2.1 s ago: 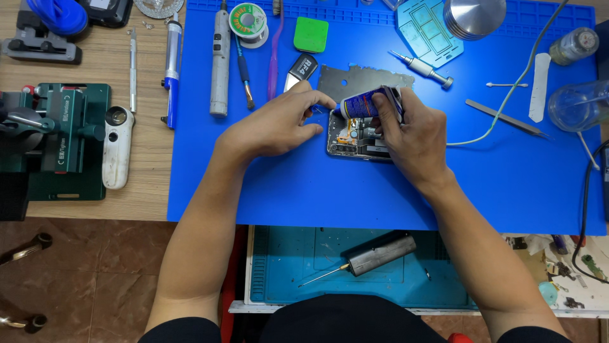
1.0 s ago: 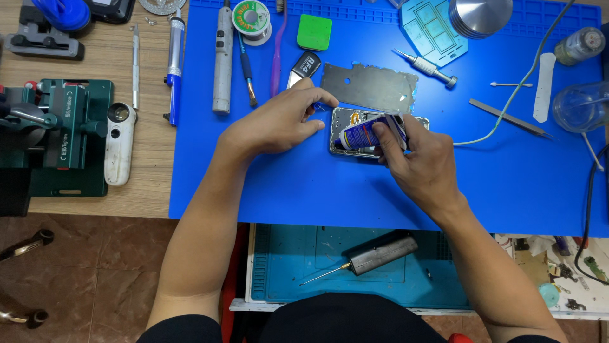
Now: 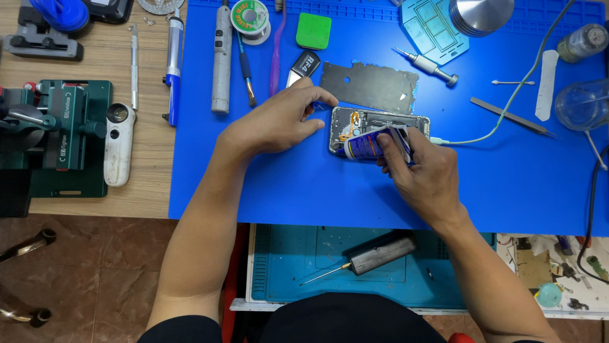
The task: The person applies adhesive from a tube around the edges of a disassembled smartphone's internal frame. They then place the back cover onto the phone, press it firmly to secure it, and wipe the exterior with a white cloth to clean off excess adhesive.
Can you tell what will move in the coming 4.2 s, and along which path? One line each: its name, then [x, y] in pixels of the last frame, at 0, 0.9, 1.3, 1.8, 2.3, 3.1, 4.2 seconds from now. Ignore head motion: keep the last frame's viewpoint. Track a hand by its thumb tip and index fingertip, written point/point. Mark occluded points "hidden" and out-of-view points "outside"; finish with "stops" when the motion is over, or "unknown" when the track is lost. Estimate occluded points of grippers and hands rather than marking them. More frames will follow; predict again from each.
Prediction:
blue and white adhesive tube: [371, 145] [382, 146] [387, 147] [394, 147] [399, 148] [412, 149] [427, 151]
right hand: [383, 135]/[385, 152] [394, 135]/[397, 152] [401, 136]/[402, 152] [409, 138]/[409, 153] [415, 138]/[414, 152] [426, 140]/[423, 156] [444, 142]/[439, 157]

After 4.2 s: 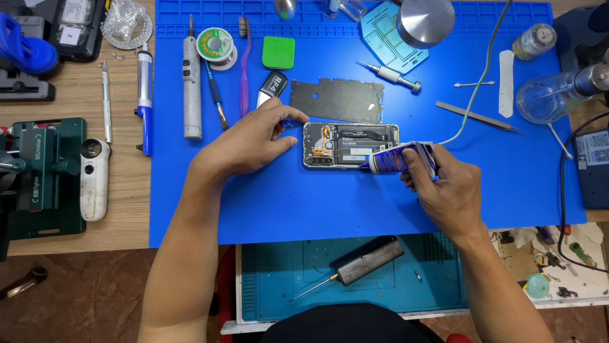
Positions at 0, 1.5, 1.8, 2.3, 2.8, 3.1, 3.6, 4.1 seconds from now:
blue and white adhesive tube: [396, 159] [422, 160] [427, 160] [431, 160] [437, 160] [445, 157] [490, 130] [417, 90]
small blue tube cap: hidden hidden hidden hidden hidden hidden [288, 94] [313, 104]
left hand: [292, 141]/[304, 118] [294, 141]/[309, 123] [294, 140]/[309, 123] [294, 141]/[309, 123] [294, 140]/[308, 123] [293, 140]/[308, 123] [279, 87]/[298, 63] [313, 109]/[316, 99]
right hand: [410, 149]/[408, 164] [433, 158]/[437, 159] [439, 157]/[441, 162] [443, 158]/[445, 159] [450, 158]/[452, 158] [459, 152]/[457, 158] [489, 131]/[470, 127] [431, 81]/[410, 97]

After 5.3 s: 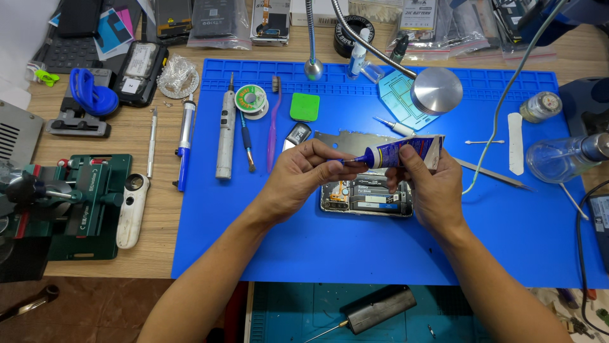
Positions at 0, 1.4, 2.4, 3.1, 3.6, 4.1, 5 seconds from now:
blue and white adhesive tube: [396, 152] [397, 154] [383, 152] [383, 146] [375, 153] [447, 126] hidden
small blue tube cap: [343, 162] [347, 161] [343, 152] [340, 144] [339, 156] hidden hidden
left hand: [343, 165]/[346, 157] [344, 164]/[343, 155] [338, 152]/[344, 144] [334, 148]/[336, 148] [339, 159]/[340, 146] [309, 134]/[314, 130] [311, 139]/[310, 125]
right hand: [405, 143]/[401, 151] [403, 147]/[405, 154] [405, 157]/[387, 156] [417, 143]/[381, 148] [401, 145]/[377, 159] [468, 119]/[458, 128] [368, 154]/[373, 127]

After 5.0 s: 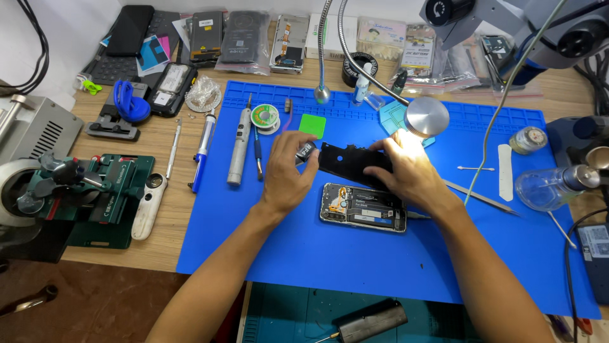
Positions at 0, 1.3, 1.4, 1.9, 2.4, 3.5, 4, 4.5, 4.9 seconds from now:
phone back cover: [356, 165] [366, 199] [364, 204] [360, 207] [358, 208] [358, 208] stops
left hand: [317, 151]/[316, 138] [314, 161]/[327, 150] [319, 164]/[331, 157] [325, 173]/[333, 171] [327, 183]/[331, 181] [328, 184]/[329, 183] [327, 187]/[330, 183] [331, 192]/[332, 184] [330, 192]/[332, 183]
right hand: [368, 170]/[373, 146] [385, 227]/[375, 201] [383, 232]/[372, 208] [373, 229]/[364, 207] [372, 229]/[364, 208] [371, 229]/[364, 210] [371, 224]/[363, 210] [361, 221]/[350, 208] [350, 215]/[347, 206]

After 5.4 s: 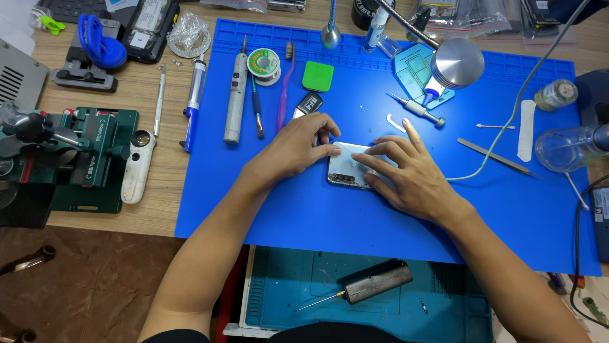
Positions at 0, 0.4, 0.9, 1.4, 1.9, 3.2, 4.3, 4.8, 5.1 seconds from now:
phone back cover: [365, 166] [365, 166] [365, 166] [363, 166] [391, 171] [381, 167] [358, 161] stops
small camera lens strip with white film: [394, 124] [394, 124] [394, 124] [394, 124] [394, 124] [394, 124] [393, 124] [366, 159] [355, 168]
left hand: [337, 152]/[338, 138] [334, 135]/[334, 139] [334, 145]/[335, 140] [343, 136]/[344, 131] [374, 171]/[373, 166] [407, 194]/[402, 174] [386, 162]/[392, 156] [345, 147]/[353, 145] [348, 172]/[348, 156]
right hand: [362, 175]/[357, 160] [363, 176]/[357, 162] [363, 177]/[356, 161] [364, 178]/[351, 159] [403, 178]/[403, 163] [413, 173]/[413, 167] [406, 129]/[412, 130] [379, 160]/[385, 163] [370, 168]/[366, 168]

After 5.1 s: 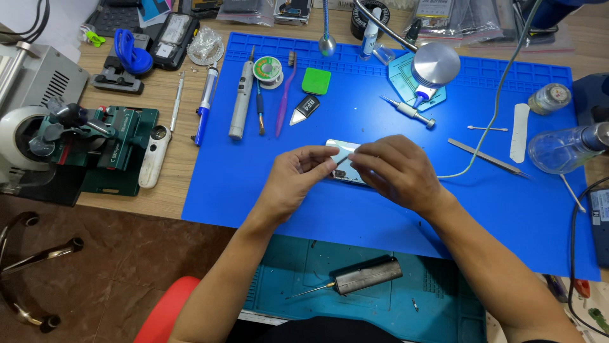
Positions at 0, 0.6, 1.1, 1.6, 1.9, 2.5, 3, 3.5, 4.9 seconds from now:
small camera lens strip with white film: [343, 160] [340, 159] [335, 168] [330, 170] [329, 171] [329, 171] [334, 171] stops
left hand: [336, 164]/[338, 150] [323, 152]/[329, 143] [324, 164]/[325, 155] [306, 166]/[312, 160] [310, 170]/[314, 167] [314, 174]/[317, 171] [317, 177]/[322, 170] [318, 180]/[320, 172] [332, 195]/[334, 174]
right hand: [355, 159]/[350, 158] [354, 162]/[350, 160] [349, 171]/[344, 169] [342, 180]/[341, 179] [340, 180]/[340, 179] [339, 180]/[339, 180] [355, 163]/[352, 160] [349, 180]/[344, 180] [357, 189]/[347, 183]

